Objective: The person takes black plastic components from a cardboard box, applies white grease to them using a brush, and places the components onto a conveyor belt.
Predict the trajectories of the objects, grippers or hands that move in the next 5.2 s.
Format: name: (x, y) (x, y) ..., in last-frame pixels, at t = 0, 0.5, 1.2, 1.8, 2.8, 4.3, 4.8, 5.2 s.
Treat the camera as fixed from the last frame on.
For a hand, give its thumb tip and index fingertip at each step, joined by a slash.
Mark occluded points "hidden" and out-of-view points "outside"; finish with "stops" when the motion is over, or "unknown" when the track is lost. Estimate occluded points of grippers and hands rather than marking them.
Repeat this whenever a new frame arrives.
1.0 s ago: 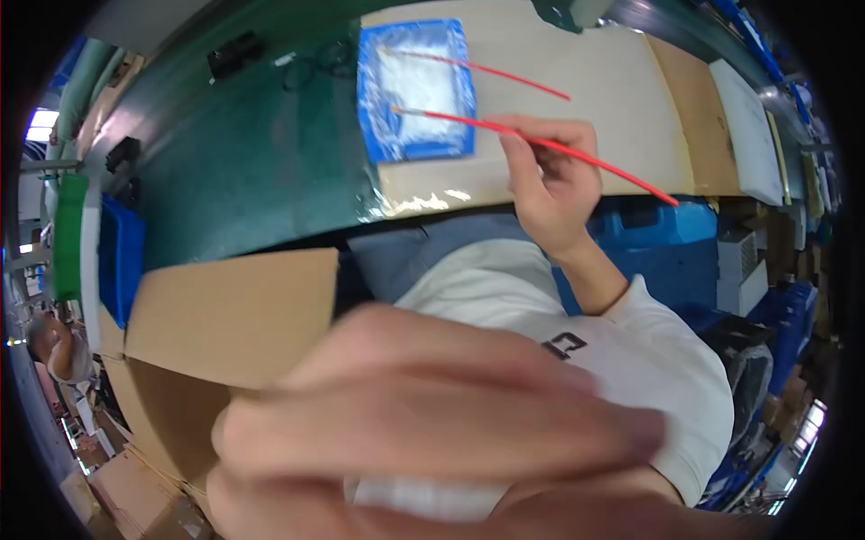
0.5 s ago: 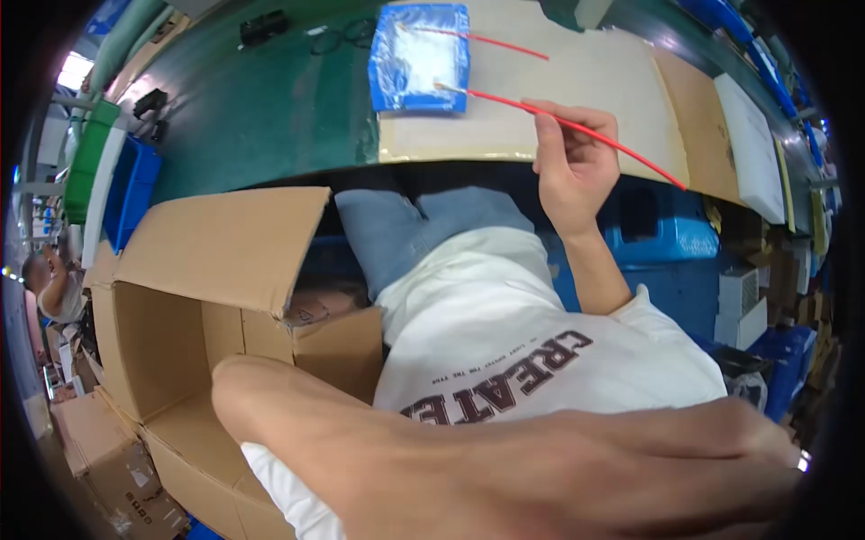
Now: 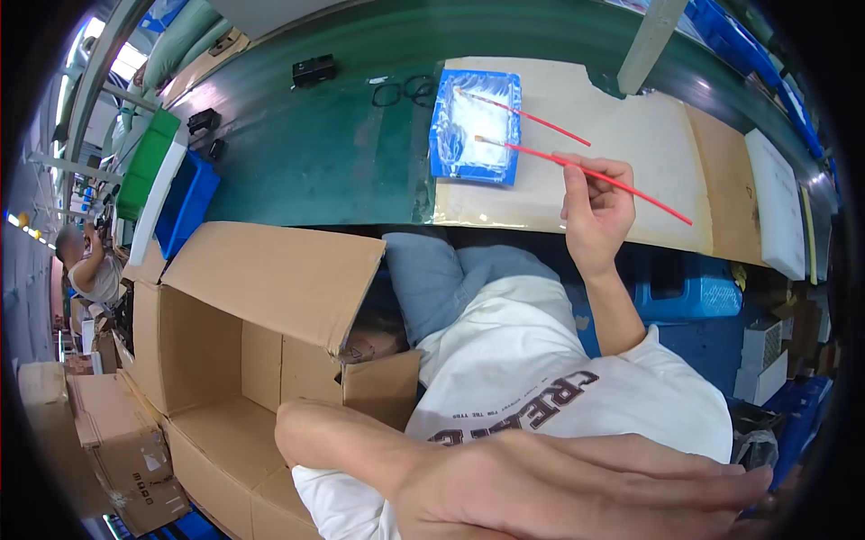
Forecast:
red-handled brush: (584, 169) (588, 124) (573, 151) (529, 168) (526, 192) (515, 185) stops
left hand: outside/(692, 516) (525, 261)/(591, 269) (519, 253)/(513, 253) unknown
right hand: (569, 169)/(584, 167) (579, 121)/(594, 119) (547, 138)/(563, 131) (513, 155)/(520, 150) (518, 207)/(533, 178) (722, 539)/(720, 502) outside/(715, 536) unknown

